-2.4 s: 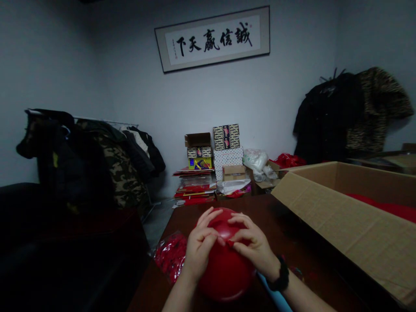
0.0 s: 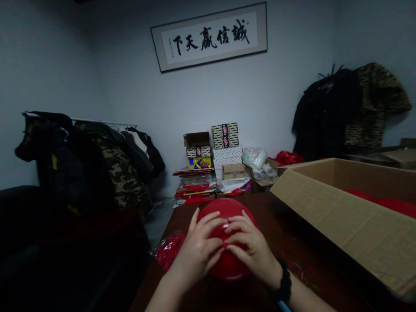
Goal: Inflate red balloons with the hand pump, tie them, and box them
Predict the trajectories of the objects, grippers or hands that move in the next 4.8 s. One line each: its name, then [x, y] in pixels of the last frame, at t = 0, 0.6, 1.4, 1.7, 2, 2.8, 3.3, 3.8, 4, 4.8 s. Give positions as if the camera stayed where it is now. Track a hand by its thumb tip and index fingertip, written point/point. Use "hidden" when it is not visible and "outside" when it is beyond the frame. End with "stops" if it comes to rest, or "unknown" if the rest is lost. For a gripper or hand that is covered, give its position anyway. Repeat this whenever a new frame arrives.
large inflated red balloon: [227, 239] [230, 256] [232, 260] [233, 270] [233, 269] [233, 245] [243, 231] [227, 231] [224, 243] [232, 249]
left hand: [221, 247]/[227, 247] [229, 241]/[236, 240] [224, 242]/[232, 241] [223, 241]/[231, 242] [224, 243]/[232, 243] [223, 239]/[227, 235] [221, 238]/[226, 239] [214, 235]/[218, 235] [213, 233]/[216, 236] [227, 242]/[234, 232]
right hand: [229, 248]/[225, 246] [232, 239]/[232, 240] [245, 222]/[247, 226] [250, 214]/[247, 226] [244, 223]/[239, 216] [235, 242]/[231, 239] [233, 241]/[227, 239] [233, 238]/[231, 235] [237, 235]/[236, 235] [234, 238]/[231, 237]

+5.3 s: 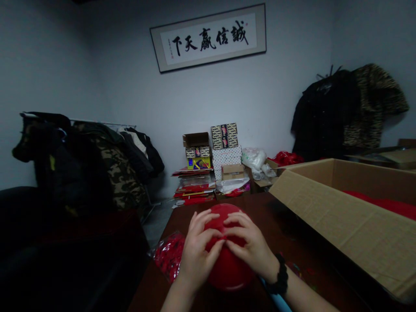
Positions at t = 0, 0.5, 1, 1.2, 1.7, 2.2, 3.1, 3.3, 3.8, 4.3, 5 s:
large inflated red balloon: [228, 247] [239, 225] [262, 194] [269, 178] [327, 153] [353, 147] [331, 164] [333, 172] [332, 177] stops
left hand: [219, 239]/[224, 238] [229, 239]/[226, 234] [249, 222]/[250, 223] [268, 210]/[268, 212] [331, 187]/[328, 189] [380, 174]/[381, 177] [367, 184]/[364, 178] [355, 185]/[350, 178] [324, 193]/[319, 180] [272, 225]/[271, 210] [207, 275]/[204, 256]
right hand: [228, 241]/[224, 236] [235, 238]/[229, 234] [256, 217]/[252, 217] [276, 207]/[272, 206] [339, 185]/[328, 183] [385, 168]/[399, 139] [393, 179]/[377, 157] [383, 180]/[375, 164] [374, 176]/[370, 163] [301, 222]/[292, 201] [251, 283]/[246, 259]

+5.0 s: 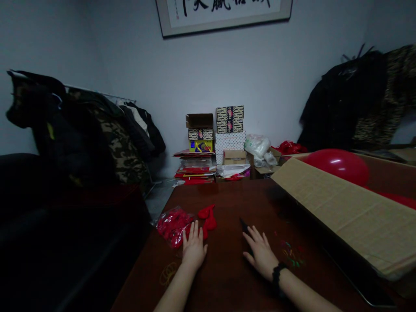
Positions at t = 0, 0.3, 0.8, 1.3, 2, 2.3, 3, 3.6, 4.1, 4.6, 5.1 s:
small red balloon: [211, 223] [211, 223] [215, 239] [227, 232] [234, 243] [235, 240] [229, 234] [218, 226] stops
blue hand pump with black nozzle: [265, 252] [265, 252] [265, 252] [265, 252] [262, 251] [259, 251] [257, 255] [258, 258] stops
left hand: [205, 245]/[203, 229] [204, 248]/[206, 248] [211, 242]/[214, 244] [222, 220]/[225, 219] [240, 259]/[240, 250] [248, 253]/[240, 245] [226, 228]/[225, 227] [221, 228]/[221, 226] [218, 223]/[219, 222] [218, 223]/[219, 222] [222, 222]/[222, 223]
right hand: [246, 253]/[243, 234] [238, 262]/[234, 240] [225, 257]/[222, 234] [235, 247]/[232, 255] [261, 254]/[261, 238] [259, 258]/[262, 242] [265, 269]/[260, 249] [264, 271]/[259, 250] [263, 276]/[254, 252] stops

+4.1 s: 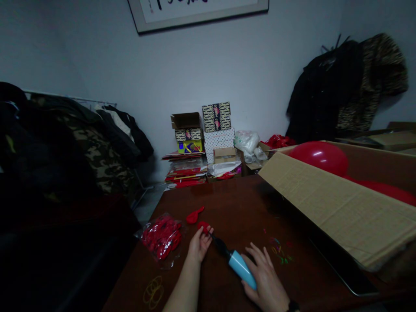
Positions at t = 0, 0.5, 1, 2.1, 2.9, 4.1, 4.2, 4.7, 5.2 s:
blue hand pump with black nozzle: [240, 265] [239, 267] [240, 264] [241, 263] [242, 263] [239, 261] [238, 262] [237, 277] [235, 271]
left hand: [204, 228]/[206, 227] [205, 228]/[206, 227] [208, 227]/[208, 227] [214, 231]/[214, 227] [218, 225]/[222, 226] [218, 228]/[222, 226] [217, 228]/[221, 227] [216, 228]/[219, 235] [220, 230]/[221, 234]
right hand: [249, 281]/[240, 257] [249, 283]/[239, 258] [250, 280]/[241, 256] [250, 279]/[242, 254] [250, 280]/[242, 254] [244, 278]/[247, 262] [244, 279]/[246, 263] [241, 291]/[246, 283] [237, 287]/[243, 275]

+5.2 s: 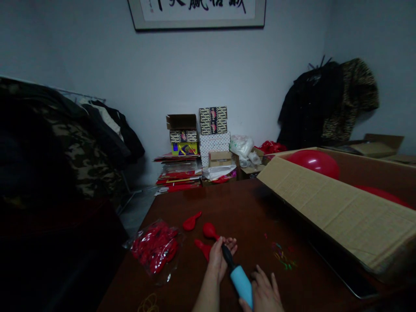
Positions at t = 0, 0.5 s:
blue hand pump with black nozzle: [240, 281] [238, 271]
right hand: [243, 299]/[248, 284] [241, 287]/[246, 275]

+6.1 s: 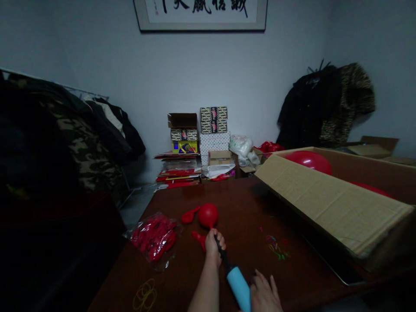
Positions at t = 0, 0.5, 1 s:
blue hand pump with black nozzle: [237, 284] [240, 288] [242, 293]

